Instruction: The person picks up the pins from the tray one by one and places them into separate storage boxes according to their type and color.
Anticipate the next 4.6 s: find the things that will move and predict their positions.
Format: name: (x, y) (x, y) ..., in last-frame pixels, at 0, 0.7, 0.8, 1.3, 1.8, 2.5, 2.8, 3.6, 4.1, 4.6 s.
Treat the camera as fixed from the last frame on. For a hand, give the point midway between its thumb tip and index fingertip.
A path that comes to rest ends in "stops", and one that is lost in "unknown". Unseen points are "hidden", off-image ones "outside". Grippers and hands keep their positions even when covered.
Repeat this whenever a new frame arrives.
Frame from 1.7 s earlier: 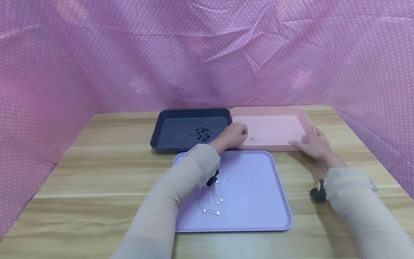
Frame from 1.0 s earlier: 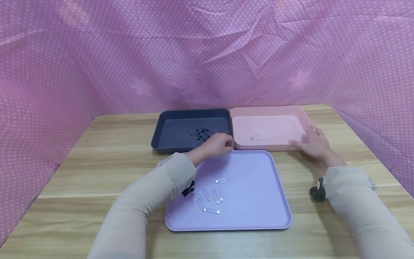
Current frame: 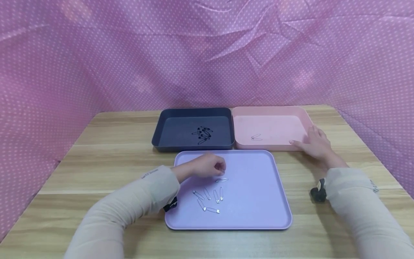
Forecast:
silver safety pin: (221, 180) (222, 180) (222, 180) (224, 182) (237, 161) (251, 138) (255, 134) (263, 136) (260, 138) (259, 140)
left hand: (221, 173) (218, 180) (218, 180) (220, 179) (232, 159) (244, 136) (248, 133) (258, 134) (254, 135) (254, 134)

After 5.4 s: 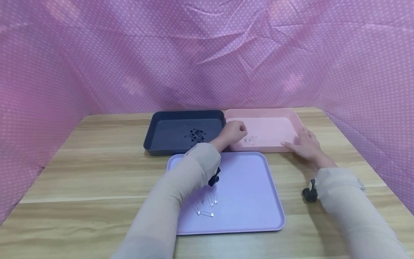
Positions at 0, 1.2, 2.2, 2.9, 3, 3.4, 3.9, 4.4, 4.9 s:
silver safety pin: (192, 199) (192, 199) (192, 199) (197, 196) (197, 195) (201, 187) (220, 161) (236, 146) (242, 136)
left hand: (243, 133) (215, 161) (189, 194) (191, 195) (191, 193) (195, 184) (215, 161) (230, 144) (237, 133)

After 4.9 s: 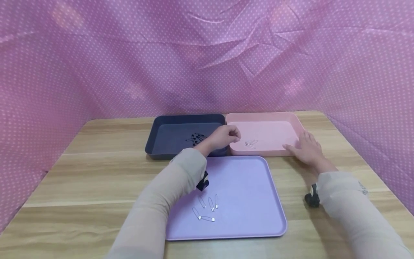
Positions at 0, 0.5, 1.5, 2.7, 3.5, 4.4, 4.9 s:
silver safety pin: (241, 142) (251, 137) (250, 141) hidden hidden hidden hidden
left hand: (236, 139) (245, 136) (245, 139) (245, 132) (238, 140) (208, 174) (200, 194)

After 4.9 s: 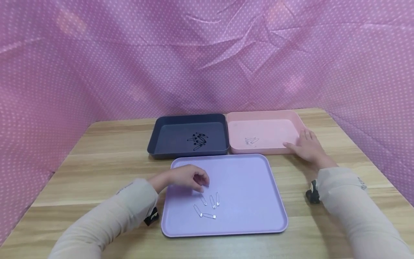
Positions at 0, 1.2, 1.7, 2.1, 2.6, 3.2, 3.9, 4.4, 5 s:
silver safety pin: (203, 199) (203, 195) (218, 173) (232, 155) (243, 141) (257, 135) (252, 137) (253, 138) hidden
left hand: (203, 188) (199, 192) (213, 171) (226, 153) (236, 139) (249, 136) (244, 135) (247, 137) (248, 134)

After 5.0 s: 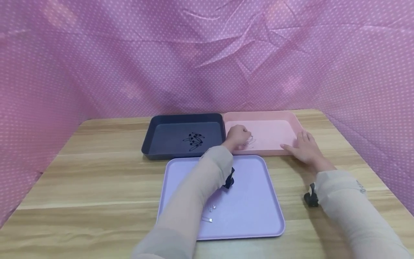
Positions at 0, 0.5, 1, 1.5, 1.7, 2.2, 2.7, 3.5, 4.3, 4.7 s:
silver safety pin: (194, 215) (194, 215) (194, 215) (194, 215) (194, 215) (194, 215) (194, 215) (193, 210) (215, 168) (230, 151)
left hand: (246, 135) (240, 139) (229, 148) (210, 167) (205, 176) (195, 202) (190, 210) (189, 205) (210, 164) (223, 148)

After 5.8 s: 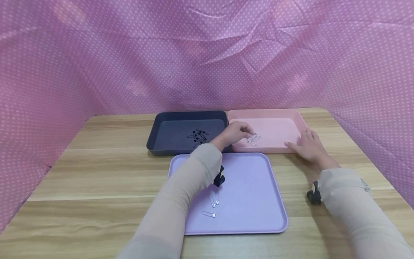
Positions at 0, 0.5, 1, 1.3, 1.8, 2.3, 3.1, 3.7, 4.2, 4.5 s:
left hand: (248, 135) (250, 135) (250, 135) (251, 137) (252, 139) (250, 134) (235, 143) (218, 170) (214, 189) (207, 195)

